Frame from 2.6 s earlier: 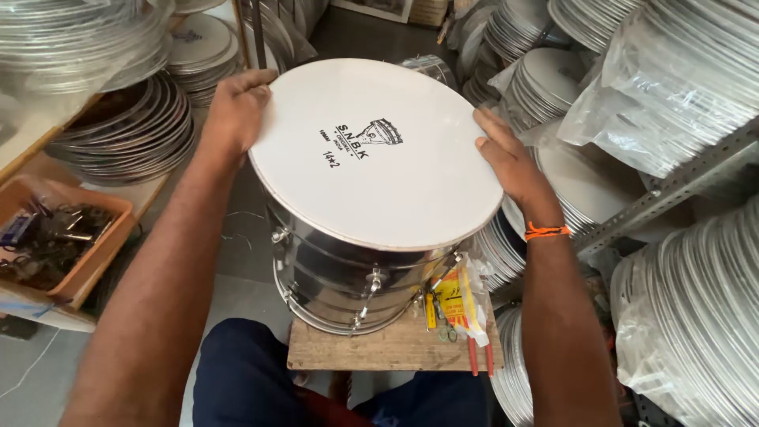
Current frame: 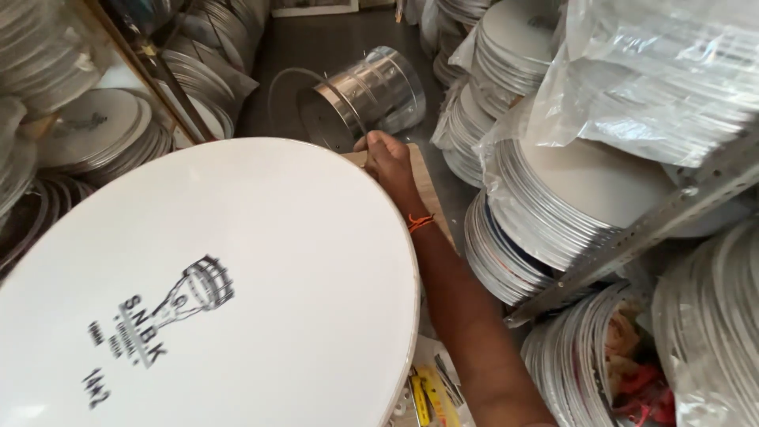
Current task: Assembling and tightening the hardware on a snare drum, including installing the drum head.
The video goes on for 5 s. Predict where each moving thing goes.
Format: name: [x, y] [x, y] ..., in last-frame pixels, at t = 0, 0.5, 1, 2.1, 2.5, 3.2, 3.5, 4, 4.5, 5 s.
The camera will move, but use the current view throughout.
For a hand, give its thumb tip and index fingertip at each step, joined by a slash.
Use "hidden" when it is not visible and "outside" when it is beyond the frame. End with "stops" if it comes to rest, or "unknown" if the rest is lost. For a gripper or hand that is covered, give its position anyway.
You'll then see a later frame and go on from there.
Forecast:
dark metal hoop: [318, 113] [331, 63] outside hidden hidden [185, 294] [192, 308] [196, 311] [191, 314] [202, 315]
right hand: [371, 134]/[359, 149] [447, 73]/[424, 89] outside unknown

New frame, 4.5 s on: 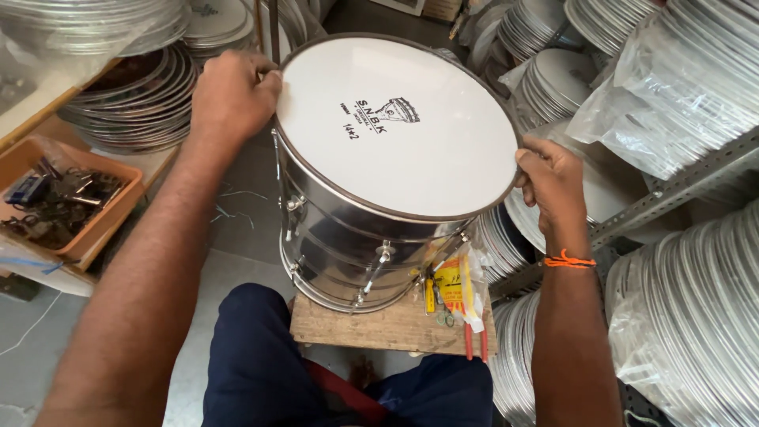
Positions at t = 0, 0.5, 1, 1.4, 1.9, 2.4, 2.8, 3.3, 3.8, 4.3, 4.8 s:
chrome tension hook rod: [372, 279] [372, 279] [372, 279] [372, 279] [372, 279] [372, 279] [385, 255] [405, 238] [412, 234] [405, 246] [403, 252]
left hand: [278, 80]/[273, 72] [277, 81]/[276, 73] [277, 81]/[273, 73] [280, 82]/[276, 72] [282, 76]/[278, 69] [261, 180]/[268, 170] [359, 274]/[361, 255] [400, 250]/[398, 239] [402, 245]/[394, 237] [417, 238]/[424, 222] [420, 234]/[419, 223]
right hand: [520, 153]/[517, 142] [519, 156]/[518, 140] [520, 155]/[516, 141] [523, 155]/[517, 142] [524, 153]/[522, 136] [375, 310]/[389, 301] [374, 283]/[385, 285] [401, 274]/[405, 262] [395, 255]/[401, 257] [397, 264]/[410, 253] [421, 261]/[491, 237]

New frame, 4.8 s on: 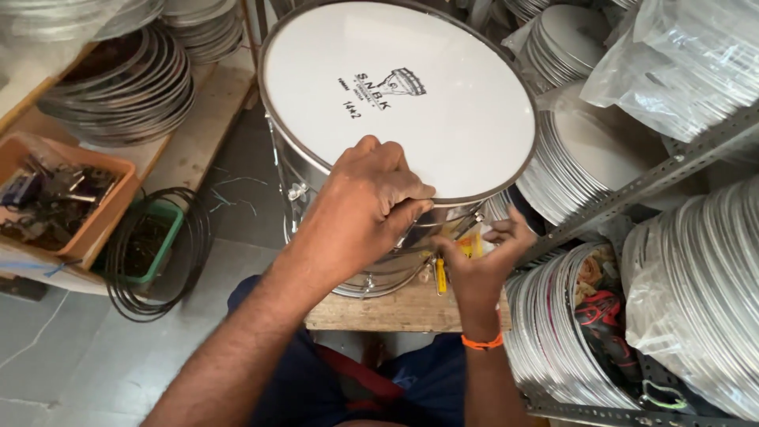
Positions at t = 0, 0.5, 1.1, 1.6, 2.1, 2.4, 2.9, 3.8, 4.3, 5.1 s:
chrome drum with white head: [394, 142] [394, 142] [394, 142] [394, 142] [394, 142] [394, 142] [394, 142] [394, 142] [394, 142] [382, 131]
chrome tension hook rod: [409, 231] [407, 231] [405, 232] [405, 233] [405, 234] [404, 235] [405, 235] [408, 235] [364, 177] [364, 177]
left hand: [426, 212]/[425, 199] [427, 210]/[423, 198] [426, 208]/[421, 202] [429, 209]/[421, 201] [428, 208]/[421, 202] [432, 209]/[431, 197] [433, 209]/[432, 200] [430, 205]/[428, 197] [284, 83]/[271, 48] [251, 13]/[276, 9]
right hand: [426, 240]/[499, 211] [393, 253]/[468, 221] [389, 246]/[405, 247] [392, 252]/[402, 246] [389, 253]/[403, 246] [392, 248]/[404, 242] [395, 247]/[406, 247] [391, 245]/[406, 244] [587, 184]/[567, 181] [498, 172]/[482, 161]

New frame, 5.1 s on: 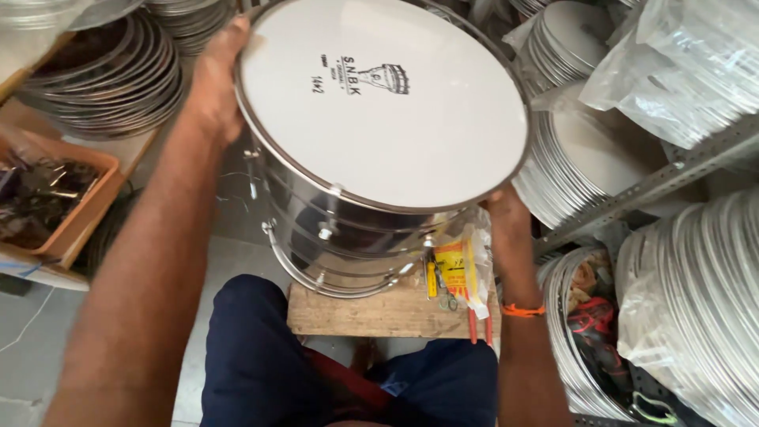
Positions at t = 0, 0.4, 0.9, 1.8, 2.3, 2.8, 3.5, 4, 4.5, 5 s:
chrome tension hook rod: [415, 260] [415, 260] [457, 286] [545, 297] [526, 268] [506, 256] [472, 246] [460, 238] [461, 245] [452, 234]
left hand: [236, 20]/[266, 13] [225, 10]/[251, 19] [346, 156]/[363, 142] [454, 217]/[460, 196] [460, 228]/[463, 201] [462, 224]/[480, 188] [451, 225]/[473, 202] [452, 229]/[476, 204] [454, 228]/[472, 206] [449, 234]/[474, 202]
right hand: [499, 187]/[484, 173] [475, 241]/[486, 238] [418, 263]/[427, 259] [433, 250]/[444, 243] [450, 237]/[458, 234] [448, 234]/[457, 236] [412, 268]/[513, 212] [442, 251]/[549, 197] [446, 253]/[544, 205] [426, 252]/[440, 249]

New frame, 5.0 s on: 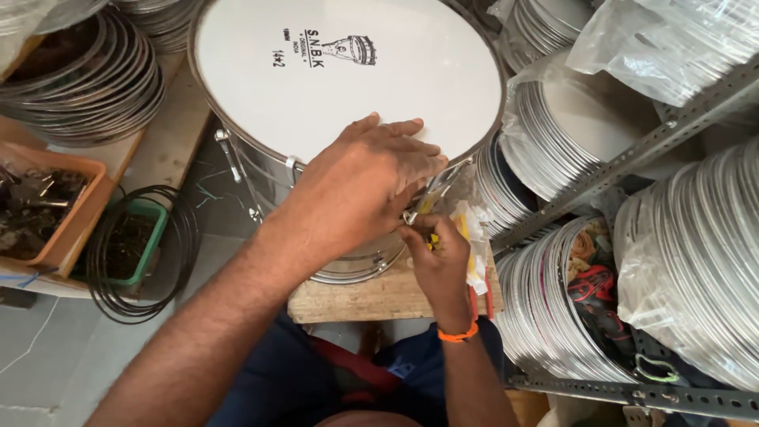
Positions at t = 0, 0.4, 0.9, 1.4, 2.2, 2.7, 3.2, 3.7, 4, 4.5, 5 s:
dark metal hoop: [347, 74] [347, 74] [347, 74] [347, 74] [347, 74] [346, 69] [350, 61] [361, 74] [361, 82] [347, 79] [359, 80]
chrome tension hook rod: [416, 202] [416, 202] [416, 200] [415, 202] [302, 188] stops
left hand: [413, 202]/[436, 167] [422, 189]/[437, 165] [418, 189]/[437, 163] [415, 193]/[433, 167] [165, 82]/[118, 44] [189, 68]/[187, 26] [196, 23]/[227, 23] [210, 21]/[234, 32] [214, 26]/outside [213, 30]/[223, 4] [227, 24]/[242, 15]
right hand: [402, 227]/[416, 222] [403, 227]/[417, 225] [404, 225]/[415, 225] [402, 225]/[413, 225] [567, 58]/[531, 71] [505, 25]/[478, 40] [503, 68]/[479, 72] [520, 86]/[523, 133] [516, 78]/[533, 105] [421, 204]/[413, 161] [445, 151]/[439, 140]

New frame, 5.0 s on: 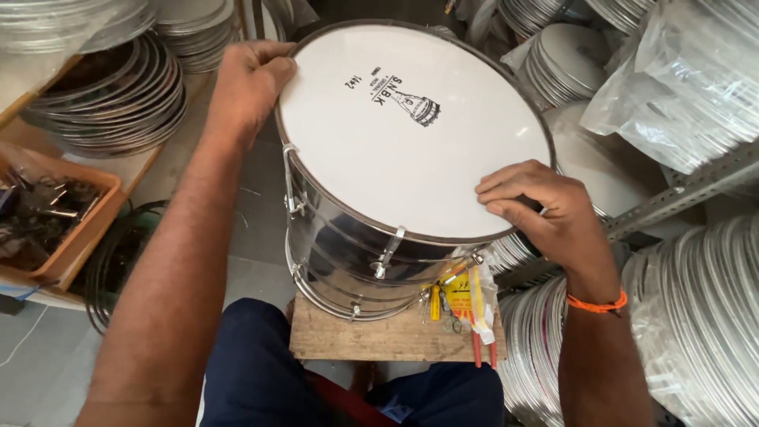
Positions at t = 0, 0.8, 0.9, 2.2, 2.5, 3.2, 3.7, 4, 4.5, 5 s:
chrome drum with white head: [409, 166] [407, 166] [409, 165] [406, 166] [406, 164] [405, 167] [409, 164] [402, 167] [394, 147] [398, 153]
dark metal hoop: [415, 132] [415, 131] [414, 132] [410, 130] [409, 129] [410, 132] [415, 128] [412, 135] [403, 107] [406, 113]
left hand: [290, 64]/[302, 55] [253, 54]/[248, 21] [278, 150]/[281, 120] [386, 240]/[384, 225] [387, 240]/[381, 227] [397, 242]/[379, 238] [295, 224]/[277, 183] [350, 257]/[267, 178] [305, 168]/[267, 93] [279, 104]/[295, 81]
right hand: [492, 208]/[487, 197] [516, 89]/[505, 70] [520, 90]/[509, 68] [515, 91]/[506, 68] [516, 90]/[506, 68] [514, 90]/[507, 69] [518, 88]/[504, 68] [520, 91]/[498, 103] [533, 104]/[500, 104] [545, 150]/[513, 137]

